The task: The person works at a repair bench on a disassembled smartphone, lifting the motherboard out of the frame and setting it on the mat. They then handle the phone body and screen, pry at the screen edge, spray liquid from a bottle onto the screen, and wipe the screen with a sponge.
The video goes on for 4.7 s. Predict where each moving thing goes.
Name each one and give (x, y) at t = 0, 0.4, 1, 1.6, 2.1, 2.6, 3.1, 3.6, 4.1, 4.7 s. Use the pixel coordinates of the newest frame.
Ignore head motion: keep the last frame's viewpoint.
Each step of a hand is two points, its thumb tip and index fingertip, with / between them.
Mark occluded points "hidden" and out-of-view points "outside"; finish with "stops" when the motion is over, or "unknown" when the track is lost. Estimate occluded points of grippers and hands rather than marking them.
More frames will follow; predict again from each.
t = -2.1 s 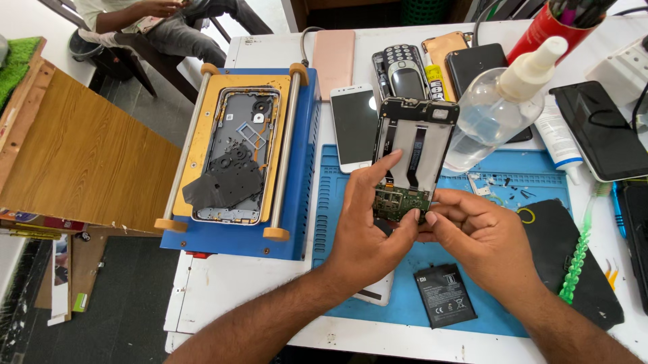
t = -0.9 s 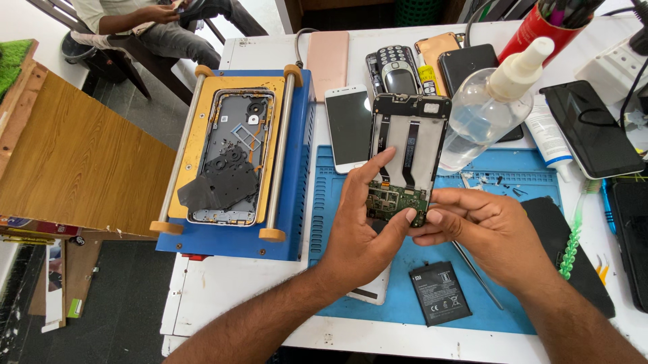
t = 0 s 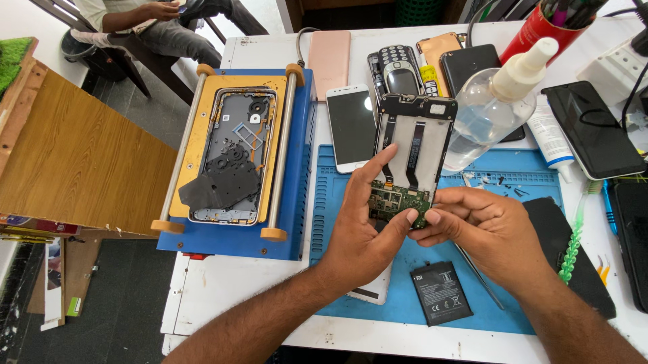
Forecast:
opened smartphone with green motherboard: (409, 162) (416, 161) (420, 156) (428, 160) (492, 229) (448, 222) stops
left hand: (413, 216)/(393, 152) (422, 214)/(379, 137) (428, 204)/(402, 148) (436, 206)/(408, 149) (462, 261)/(469, 195) (428, 198)/(419, 160) (435, 203)/(429, 164) (435, 204)/(432, 166) (438, 207)/(436, 169) (436, 211)/(437, 175)
right hand: (438, 213)/(426, 201) (445, 211)/(427, 204) (449, 210)/(438, 196) (452, 212)/(444, 201) (523, 188)/(516, 159) (481, 225)/(464, 200) (474, 218)/(459, 195) (472, 219)/(455, 201) (475, 215)/(457, 200) (473, 218)/(458, 208)

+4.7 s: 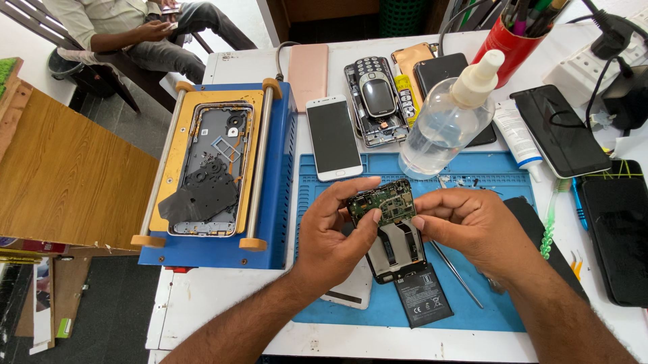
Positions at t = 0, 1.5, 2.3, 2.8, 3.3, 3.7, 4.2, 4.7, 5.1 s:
opened smartphone with green motherboard: (388, 230) (390, 233) (391, 237) (376, 237) (366, 227) (366, 232) (371, 242) (370, 246) (369, 247)
left hand: (377, 217)/(377, 184) (375, 208)/(370, 173) (378, 214)/(375, 176) (395, 221)/(361, 154) (381, 208)/(343, 141) (386, 215)/(345, 143) (391, 225)/(357, 152) (393, 231)/(358, 154) (392, 232)/(353, 154)
right hand: (418, 224)/(406, 214) (423, 227)/(405, 210) (420, 228)/(406, 221) (407, 228)/(393, 221) (408, 256)/(390, 197) (406, 258)/(388, 201) (404, 235)/(393, 217) (402, 243)/(391, 230) (402, 248)/(390, 227)

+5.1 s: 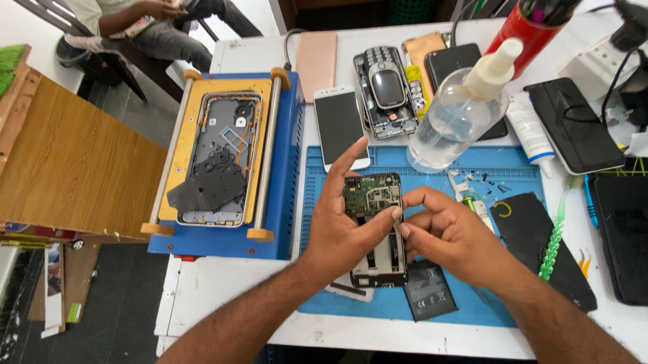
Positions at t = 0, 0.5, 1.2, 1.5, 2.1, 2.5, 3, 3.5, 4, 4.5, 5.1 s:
opened smartphone with green motherboard: (376, 231) (375, 224) (400, 216) (401, 220) (407, 236) (409, 238) (409, 248) (379, 224) (373, 198) (388, 205) (385, 207)
black Mi phone battery: (429, 291) (429, 291) (429, 291) (429, 291) (429, 291) (429, 291) (429, 291) (429, 291) (439, 289) (419, 232) (400, 226)
left hand: (397, 216)/(364, 144) (395, 209)/(355, 138) (383, 204)/(375, 149) (384, 203)/(382, 156) (377, 199)/(401, 181) (378, 194)/(404, 183) (395, 213)/(416, 204) (367, 190)/(386, 188) (355, 163)/(375, 157) (371, 176)/(392, 168) (368, 178)/(390, 170)
right hand: (406, 233)/(395, 213) (410, 245)/(396, 198) (430, 208)/(418, 199) (428, 211)/(419, 204) (432, 211)/(437, 224) (434, 210)/(432, 221) (435, 218)/(439, 233) (419, 231)/(425, 223) (438, 320)/(434, 266) (428, 230)/(427, 207) (400, 229)/(401, 197)

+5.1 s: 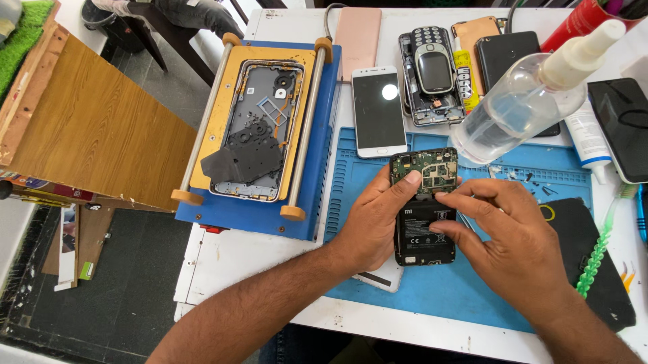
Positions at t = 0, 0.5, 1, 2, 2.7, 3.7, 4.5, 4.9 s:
opened smartphone with green motherboard: (424, 206) (442, 198) (457, 220) (457, 225) (462, 231) (480, 256) (439, 303) (465, 301)
black Mi phone battery: (426, 226) (442, 219) (454, 242) (453, 247) (456, 253) (504, 273) (457, 312) (484, 312)
left hand: (410, 174)/(434, 168) (442, 202)/(445, 150) (453, 231)/(466, 159) (451, 237)/(468, 162) (453, 237)/(467, 175) (371, 181)/(401, 131) (412, 241)/(435, 193) (464, 312)/(468, 248)
right hand: (438, 232)/(445, 198) (451, 218)/(500, 160) (476, 219)/(485, 161) (469, 217)/(483, 170) (466, 218)/(485, 174) (489, 321)/(507, 228) (464, 350)/(450, 269) (480, 346)/(483, 262)

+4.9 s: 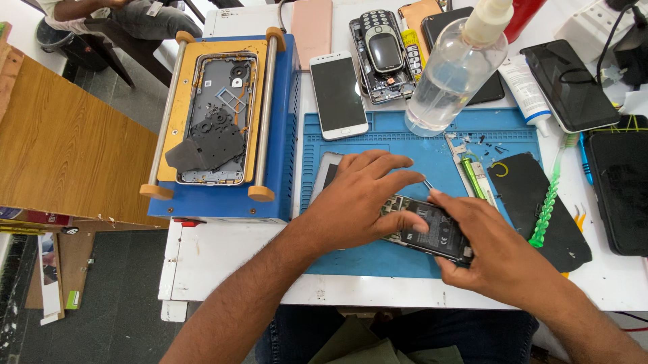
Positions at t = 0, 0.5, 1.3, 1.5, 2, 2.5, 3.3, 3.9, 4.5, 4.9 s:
opened smartphone with green motherboard: (423, 227) (436, 202) (439, 205) (440, 204) (442, 206) (437, 205) (431, 232) (424, 236) (409, 229) (409, 229)
black Mi phone battery: (437, 232) hidden hidden hidden hidden hidden hidden (434, 235) (421, 230) (421, 230)
silver phone back cover: (326, 178) (326, 178) (326, 178) (326, 178) (326, 178) (326, 178) (326, 178) (339, 186) (367, 164) (386, 160)
left hand: (421, 232)/(420, 183) (417, 215)/(439, 189) (416, 183)/(433, 179) (420, 187)/(434, 179) (424, 201)/(432, 187) (420, 195)/(430, 184) (413, 247)/(433, 220) (360, 218)/(330, 171) (361, 204)/(364, 140) (375, 206)/(358, 139)
right hand: (442, 267)/(435, 195) (497, 213)/(469, 203) (494, 183)/(463, 186) (478, 200)/(468, 184) (470, 199)/(467, 190) (467, 194)/(463, 188) (452, 248)/(445, 220) (456, 253)/(436, 230) (434, 205)/(428, 175) (429, 146)/(416, 135)

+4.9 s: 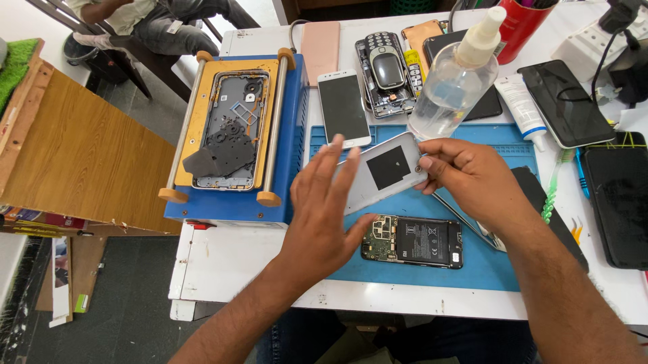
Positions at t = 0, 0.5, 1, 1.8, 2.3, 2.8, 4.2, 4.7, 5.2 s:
opened smartphone with green motherboard: (411, 241) (411, 241) (411, 241) (411, 241) (411, 241) (411, 241) (391, 242) (420, 259) (384, 199)
black Mi phone battery: (423, 242) (423, 242) (423, 242) (423, 242) (423, 242) (423, 242) (400, 243) (429, 268) (384, 215)
silver phone back cover: (379, 172) (381, 142) (369, 135) (374, 140) (367, 139) (372, 142) (343, 184) (341, 190) (355, 207)
left hand: (369, 216)/(351, 152) (352, 155)/(362, 147) (340, 150)/(354, 144) (346, 156)/(362, 151) (341, 154)/(355, 150) (342, 158)/(359, 154) (323, 159)/(346, 143) (321, 166)/(344, 144) (338, 180)/(359, 162)
right hand: (422, 160)/(411, 149) (451, 146)/(462, 127) (421, 158)/(416, 145) (401, 174)/(394, 166) (393, 173)/(385, 161) (425, 139)/(434, 113) (399, 263)/(399, 210) (429, 260)/(435, 250) (381, 207)/(394, 176)

